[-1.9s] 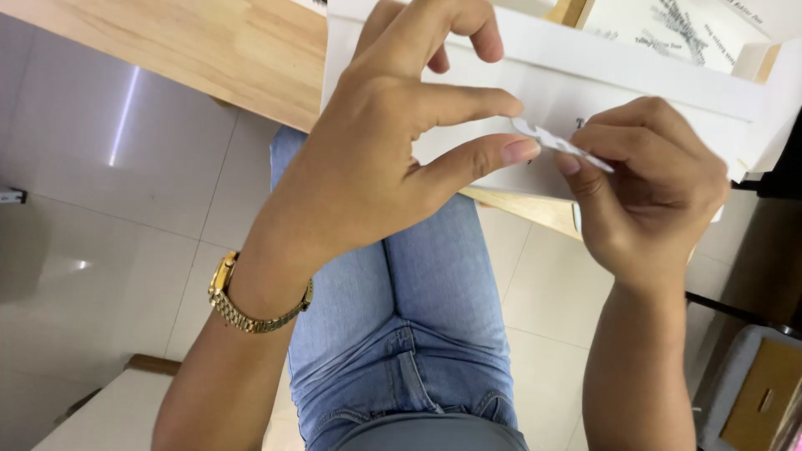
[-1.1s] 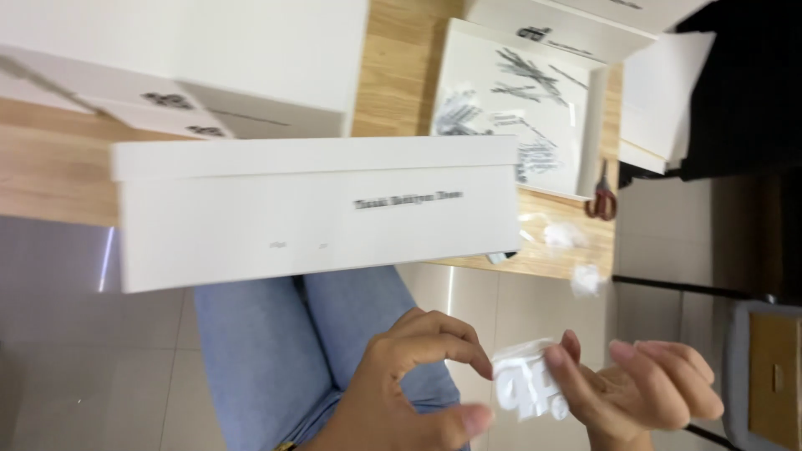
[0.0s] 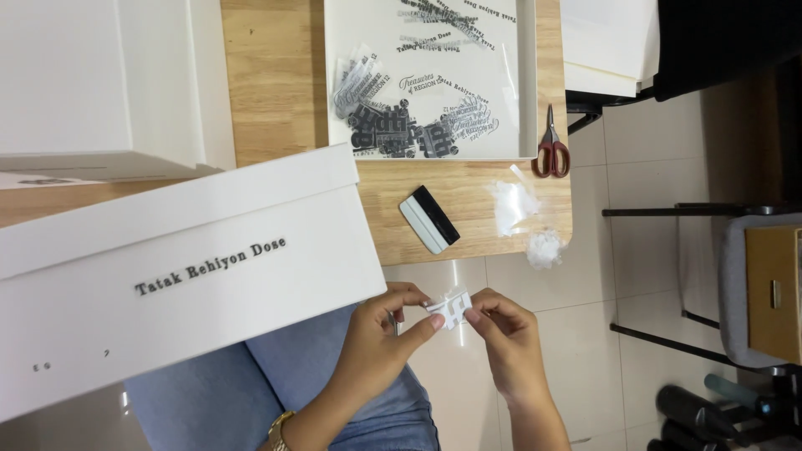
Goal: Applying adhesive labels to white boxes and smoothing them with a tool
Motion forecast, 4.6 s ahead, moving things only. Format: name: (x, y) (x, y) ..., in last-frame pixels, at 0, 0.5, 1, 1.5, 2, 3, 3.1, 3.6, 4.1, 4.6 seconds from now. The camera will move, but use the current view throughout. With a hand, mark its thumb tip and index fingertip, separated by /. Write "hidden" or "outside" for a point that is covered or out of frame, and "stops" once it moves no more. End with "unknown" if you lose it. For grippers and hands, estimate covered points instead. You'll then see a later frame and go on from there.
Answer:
small dti logo sticker with white backing: (450, 308) (483, 233) (480, 229) (470, 229) (468, 230) (473, 228) (474, 228) stops
black and white squeegee: (429, 219) (429, 219) (438, 209) (434, 200) (432, 199) stops
left hand: (440, 320)/(436, 304) (455, 277)/(463, 251) (454, 242)/(451, 206) (452, 229)/(452, 203) (452, 230)/(452, 204) (461, 249)/(465, 233) (462, 250)/(467, 233) (469, 258)/(473, 236) stops
right hand: (468, 311)/(468, 320) (489, 247)/(488, 257) (486, 242)/(488, 255) (480, 240)/(490, 252) (478, 241)/(490, 252) (483, 239)/(492, 250) (483, 239)/(492, 250) (482, 241)/(491, 250) (514, 255)/(506, 258) (485, 241)/(484, 225)

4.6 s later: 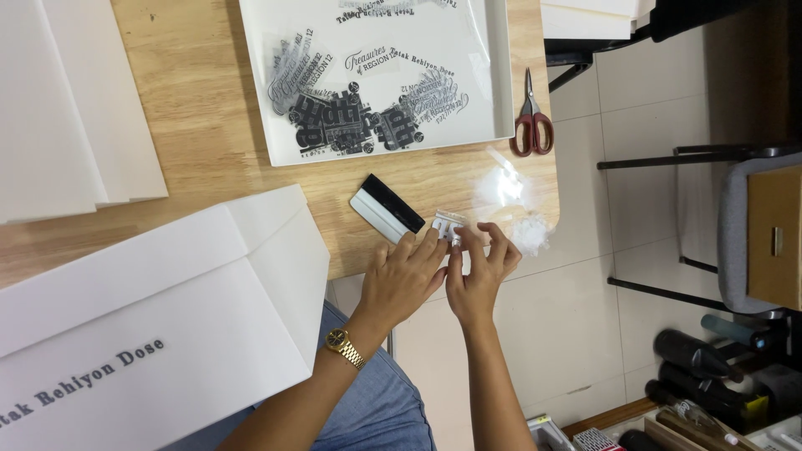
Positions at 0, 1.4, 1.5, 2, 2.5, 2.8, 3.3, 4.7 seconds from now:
left hand: (445, 267)/(443, 240) (445, 260)/(446, 223) (450, 255)/(452, 220) (453, 248)/(449, 220) (447, 236)/(444, 216) (448, 238)/(442, 217) (439, 227)/(429, 213) (445, 222)/(430, 217)
right hand: (458, 247)/(454, 230) (473, 234)/(465, 227) (470, 233)/(465, 228) (467, 228)/(472, 227) (470, 234)/(464, 225) (468, 231)/(460, 224) (470, 230)/(462, 225) (437, 227)/(458, 201)

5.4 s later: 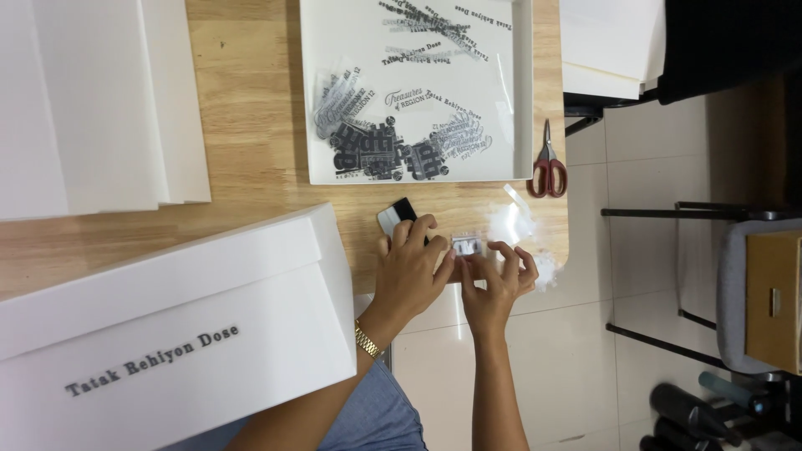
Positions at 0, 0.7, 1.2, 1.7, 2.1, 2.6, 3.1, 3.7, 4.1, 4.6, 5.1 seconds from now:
small dti logo sticker with white backing: (465, 244) (458, 265) (466, 265) (466, 268) (458, 261) (453, 256) (452, 251) (442, 248) (452, 246) stops
left hand: (452, 257)/(442, 252) (426, 271)/(419, 272) (358, 376)/(356, 354) (410, 312)/(406, 308) (437, 266)/(431, 250) (438, 257)/(442, 249) (432, 261)/(436, 254) (426, 278)/(436, 269) (431, 281)/(442, 271) stops
right hand: (463, 257)/(467, 260) (457, 259)/(457, 259) (456, 257)/(456, 250) (458, 258)/(462, 256) (463, 256)/(460, 252) (463, 247)/(465, 237) (434, 271)/(473, 250) (460, 268)/(488, 252) (471, 276)/(467, 269) stops

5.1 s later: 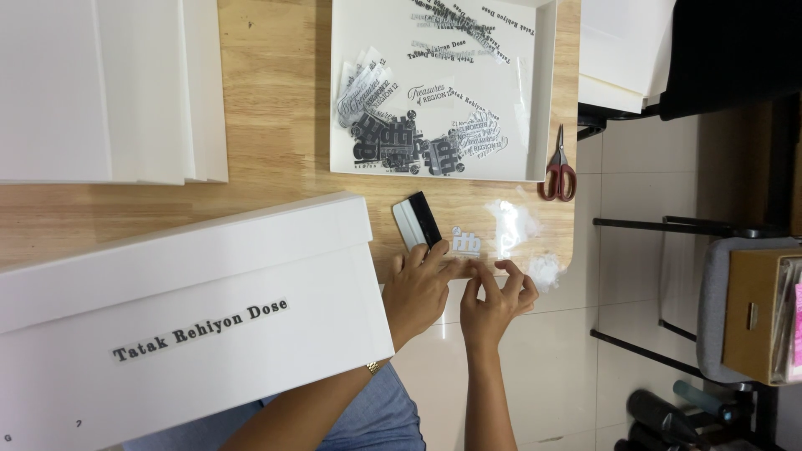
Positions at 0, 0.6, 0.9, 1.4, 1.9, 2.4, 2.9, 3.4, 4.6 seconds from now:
right hand: (482, 279)/(472, 268) (478, 279)/(464, 266) (478, 280)/(463, 266) (477, 279)/(464, 268) (475, 277)/(463, 265) (473, 273)/(462, 265) stops

